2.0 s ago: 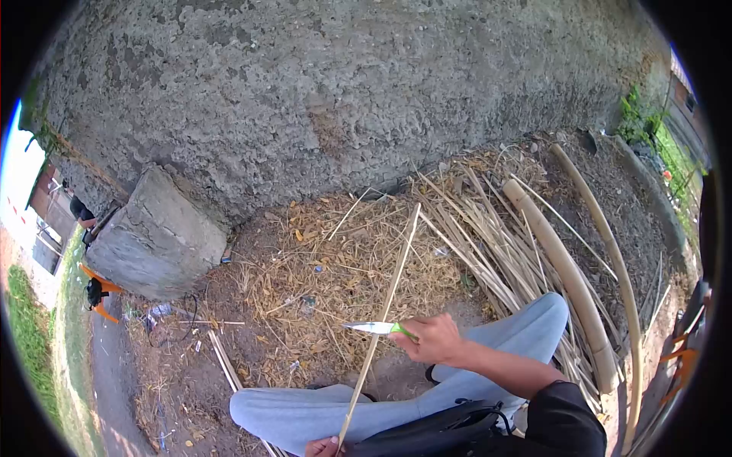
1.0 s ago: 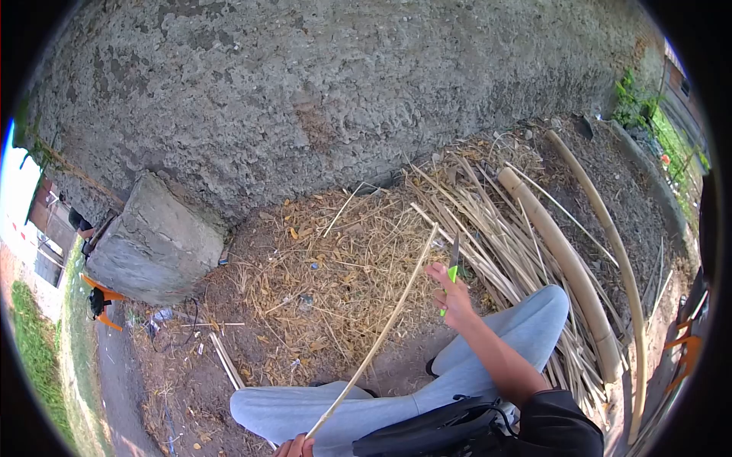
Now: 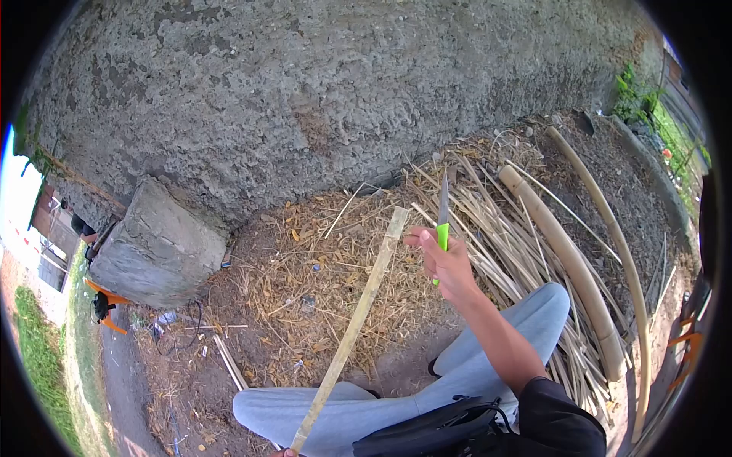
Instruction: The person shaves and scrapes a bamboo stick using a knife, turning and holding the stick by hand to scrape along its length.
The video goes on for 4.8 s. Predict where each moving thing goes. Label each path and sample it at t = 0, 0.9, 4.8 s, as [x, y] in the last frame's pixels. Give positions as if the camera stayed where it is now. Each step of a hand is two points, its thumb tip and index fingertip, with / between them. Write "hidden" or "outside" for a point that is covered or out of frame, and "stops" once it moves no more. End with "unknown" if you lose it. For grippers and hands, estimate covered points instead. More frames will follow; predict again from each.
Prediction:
long flat bamboo strip: [353, 331] [353, 347] [324, 337]
knife with green handle: [443, 226] [434, 227] [421, 244]
right hand: [425, 233]/[416, 234] [400, 242]/[402, 232] [407, 248]/[406, 241]

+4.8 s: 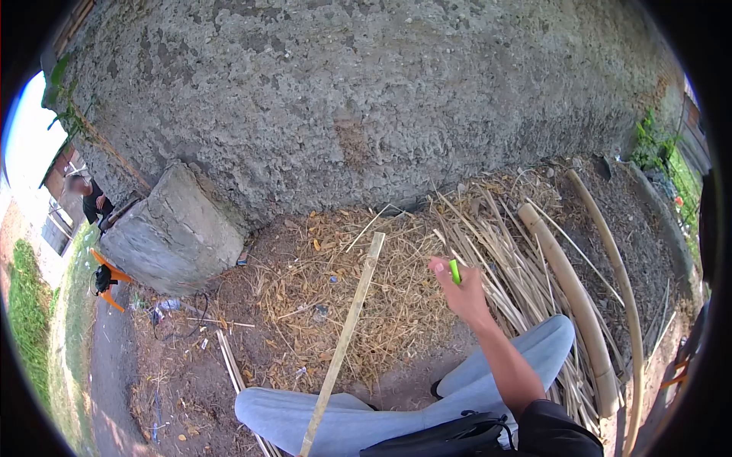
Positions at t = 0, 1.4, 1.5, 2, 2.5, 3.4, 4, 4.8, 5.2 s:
long flat bamboo strip: [342, 345] [351, 358] [361, 354] [364, 354] [376, 358] [338, 348] [378, 355] [370, 361] [366, 364]
knife with green handle: [453, 265] [443, 260] [442, 259] [414, 279] [448, 255] [467, 257] [433, 281] [427, 291] [425, 295]
left hand: [296, 456]/outside [327, 456]/outside outside outside/[321, 455] [326, 450]/[326, 451] [320, 455]/outside [331, 451]/[333, 456] unknown
right hand: [440, 267]/[439, 261] [472, 239]/[460, 251] [447, 260]/[447, 267] [412, 283]/[421, 288] [443, 255]/[444, 269] [458, 255]/[465, 269] [428, 280]/[441, 291] unknown

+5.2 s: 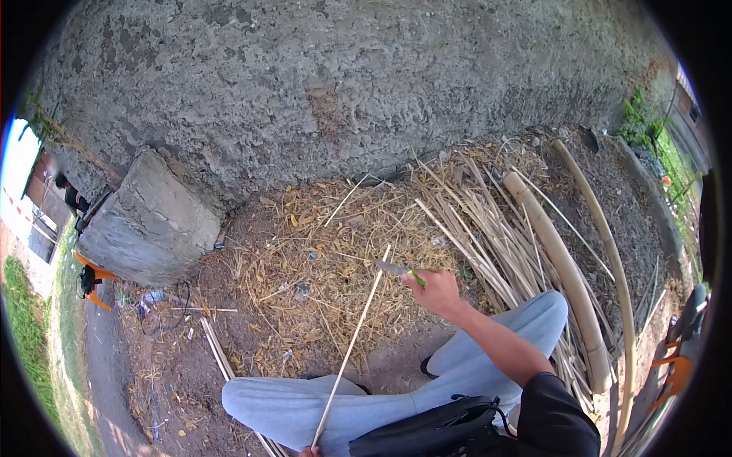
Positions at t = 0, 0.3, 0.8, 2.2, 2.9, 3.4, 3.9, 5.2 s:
long flat bamboo strip: [350, 347] [349, 349] [355, 360] [329, 352] [328, 350] [360, 356] [335, 346] [378, 293]
knife with green handle: [408, 272] [404, 273] [466, 255] [378, 262] [360, 267] [416, 246] hidden [381, 349]
left hand: [315, 451]/[315, 450] [315, 453]/[318, 456] [312, 456]/[312, 455] [301, 445]/outside [303, 446]/outside [299, 452]/outside [304, 450]/outside [362, 375]/[374, 367]
right hand: [406, 276]/[418, 283] [400, 277]/[414, 284] [453, 248]/[456, 265] [374, 265]/[387, 269] [358, 267]/[371, 279] [411, 240]/[420, 257] [400, 262]/[393, 281] [380, 354]/[390, 347]

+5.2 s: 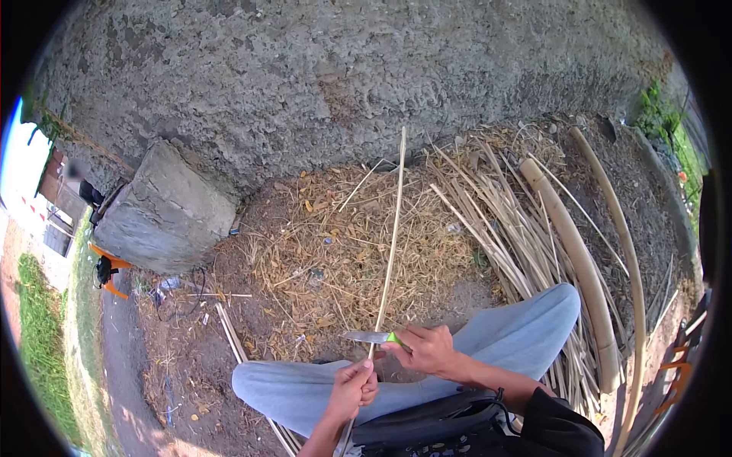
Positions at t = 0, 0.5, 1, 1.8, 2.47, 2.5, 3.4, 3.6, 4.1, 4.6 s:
long flat bamboo strip: [388, 280] [389, 288] [389, 281] [402, 298] [398, 308] [397, 308] [425, 324] [378, 302] [367, 301] [371, 304]
knife with green handle: [388, 337] [387, 331] [405, 289] [427, 247] [445, 228] [442, 236] [454, 227] [460, 236] [436, 273] [452, 281]
left hand: [369, 362]/[382, 354] [369, 367]/[379, 360] [368, 385]/[375, 378] [356, 412]/[365, 413] [349, 424]/[357, 427] [348, 423]/[357, 427] [344, 446]/[352, 435] [335, 429]/[343, 423] [335, 417]/[337, 405] [340, 411]/[335, 404]
right hand: [387, 342]/[397, 335] [388, 329]/[401, 323] [402, 294]/[414, 292] [419, 255]/[432, 251] [440, 237]/[450, 243] [440, 239]/[450, 245] [456, 224]/[461, 230] [461, 237]/[457, 247] [422, 278]/[431, 289] [454, 289]/[458, 293]

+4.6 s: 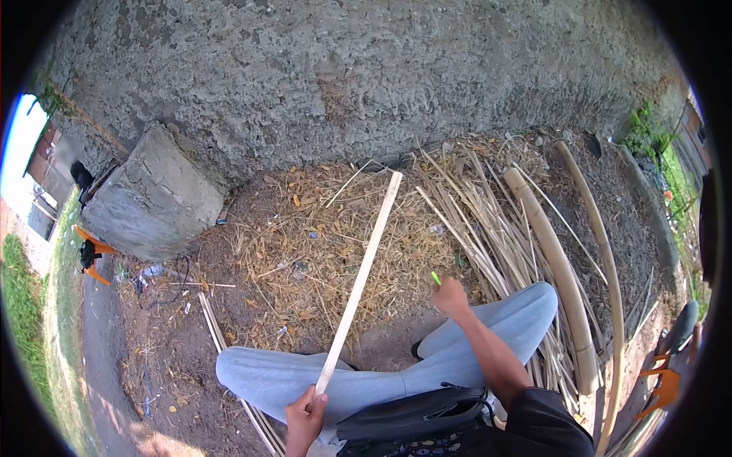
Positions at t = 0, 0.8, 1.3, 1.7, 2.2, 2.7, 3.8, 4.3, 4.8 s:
long flat bamboo strip: [357, 292] [361, 289] [382, 266] [450, 261] [433, 271] [442, 284] [437, 286] [447, 287] [448, 280]
knife with green handle: [435, 276] [451, 243] [478, 253] [479, 254] [497, 250] [509, 266] [513, 258] stops
left hand: [325, 397]/[320, 391] [335, 322]/[326, 300] [322, 283]/[316, 260] [326, 336]/[323, 334] [291, 312]/[280, 306] [308, 320]/[306, 316] [309, 337]/[310, 327] [316, 347]/[318, 344] [306, 337]/[308, 333]
right hand: [436, 284]/[440, 288] [420, 254]/[415, 255] [448, 249]/[447, 259] [458, 253]/[460, 263] [489, 240]/[484, 249] [504, 254]/[500, 259] [510, 249]/[502, 241] stops

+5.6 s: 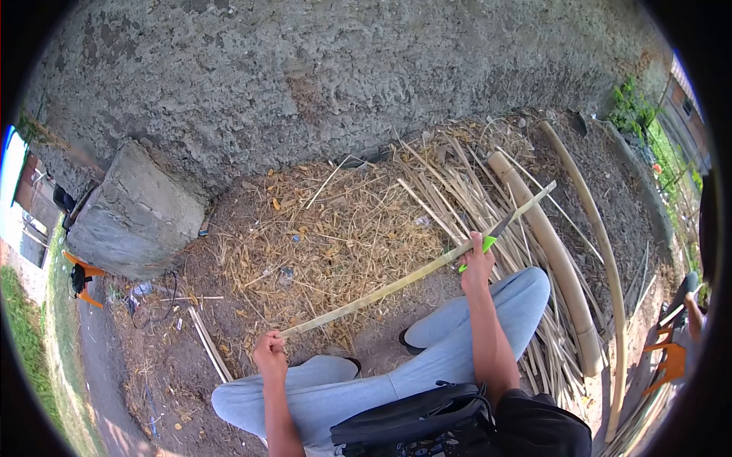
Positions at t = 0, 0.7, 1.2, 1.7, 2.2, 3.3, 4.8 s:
long flat bamboo strip: [423, 273] [410, 276] [400, 273] [398, 224] [167, 99] [321, 227] [335, 241]
knife with green handle: [489, 240] [485, 244] [466, 244] [445, 211] [245, 127] [331, 328] [350, 289]
left hand: [277, 345]/[278, 343] [267, 338]/[264, 334] [246, 342]/[245, 339] [263, 344]/[262, 342] [167, 349]/[143, 339] [297, 357]/[313, 367] [316, 375]/[329, 379]
right hand: [478, 234]/[470, 236] [475, 236]/[468, 239] [447, 242]/[444, 245] [417, 213]/[421, 213] [238, 132]/[246, 156] [334, 334]/[344, 324] [348, 296]/[359, 291]

